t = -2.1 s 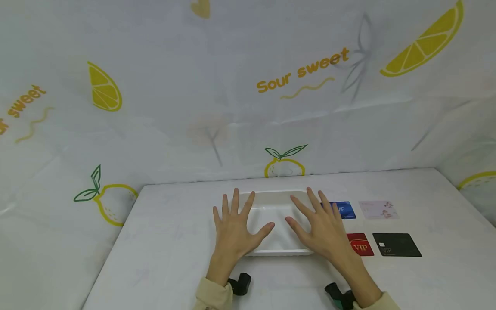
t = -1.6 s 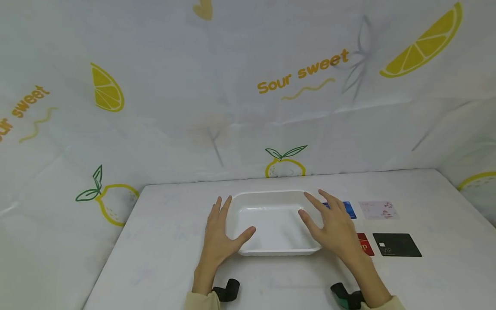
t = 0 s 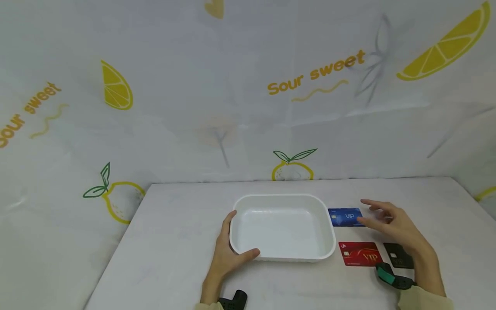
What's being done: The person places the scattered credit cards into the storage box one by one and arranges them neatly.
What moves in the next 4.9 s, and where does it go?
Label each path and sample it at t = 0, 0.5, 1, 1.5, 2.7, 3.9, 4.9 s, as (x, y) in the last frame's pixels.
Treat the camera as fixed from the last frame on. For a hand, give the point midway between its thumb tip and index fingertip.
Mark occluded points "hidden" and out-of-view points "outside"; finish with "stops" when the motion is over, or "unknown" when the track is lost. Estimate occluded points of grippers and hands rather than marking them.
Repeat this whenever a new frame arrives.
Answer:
blue VIP card: (346, 217) (346, 217) (346, 217) (346, 217) (346, 216) (347, 213) (348, 203)
right hand: (367, 212) (363, 218) (363, 218) (362, 219) (359, 217) (358, 216) (361, 205)

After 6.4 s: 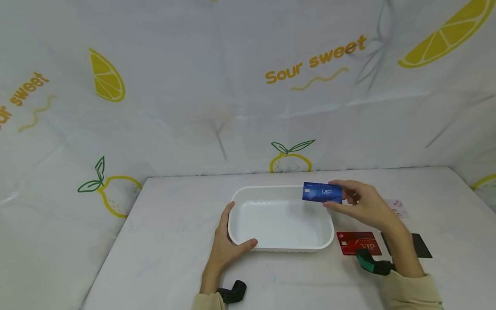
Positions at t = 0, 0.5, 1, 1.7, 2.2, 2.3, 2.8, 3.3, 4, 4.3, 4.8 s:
blue VIP card: (322, 193) (306, 194) (290, 199) (272, 202) (261, 205) (259, 206) (255, 210) stops
right hand: (334, 197) (318, 198) (302, 202) (283, 206) (272, 208) (270, 210) (264, 211) (264, 215) (267, 214) stops

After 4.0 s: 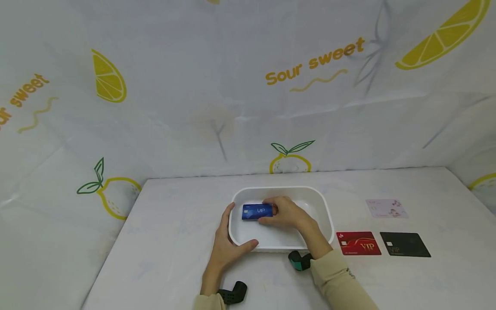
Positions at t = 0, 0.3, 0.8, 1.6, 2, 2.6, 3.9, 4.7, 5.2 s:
right hand: (267, 214) (268, 213) (268, 214) (269, 215) (269, 215) (264, 214) (271, 221) (284, 225) (297, 227)

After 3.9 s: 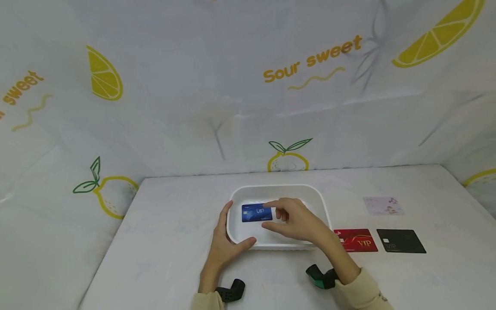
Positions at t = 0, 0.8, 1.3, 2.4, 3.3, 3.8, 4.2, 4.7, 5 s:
right hand: (269, 219) (282, 223) (295, 225) (347, 233) (374, 240) stops

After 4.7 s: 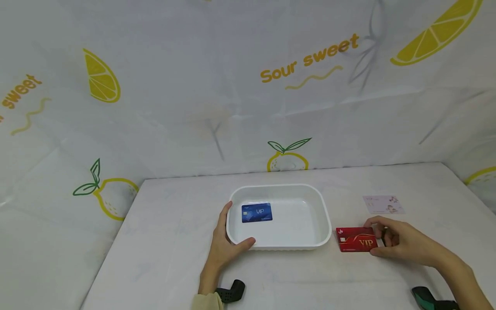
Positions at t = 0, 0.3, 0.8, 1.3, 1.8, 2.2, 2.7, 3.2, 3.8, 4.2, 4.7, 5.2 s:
red VIP card: (357, 239) (357, 239) (357, 238) (356, 239) (358, 241) (357, 238) (361, 230) (356, 225) (342, 219) (337, 217) (324, 214) (313, 210)
right hand: (374, 241) (375, 241) (374, 241) (373, 240) (373, 243) (373, 242) (378, 235) (374, 230) (360, 223) (353, 222) (340, 218) (328, 214)

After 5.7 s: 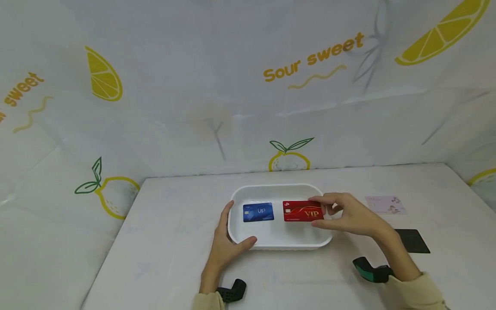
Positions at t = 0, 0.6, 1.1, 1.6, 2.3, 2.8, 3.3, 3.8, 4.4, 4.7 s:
red VIP card: (303, 211) (294, 211) stops
right hand: (317, 214) (307, 214) (305, 212) (303, 213) (304, 212) (305, 212) (305, 213) (304, 212) (301, 214) (300, 213)

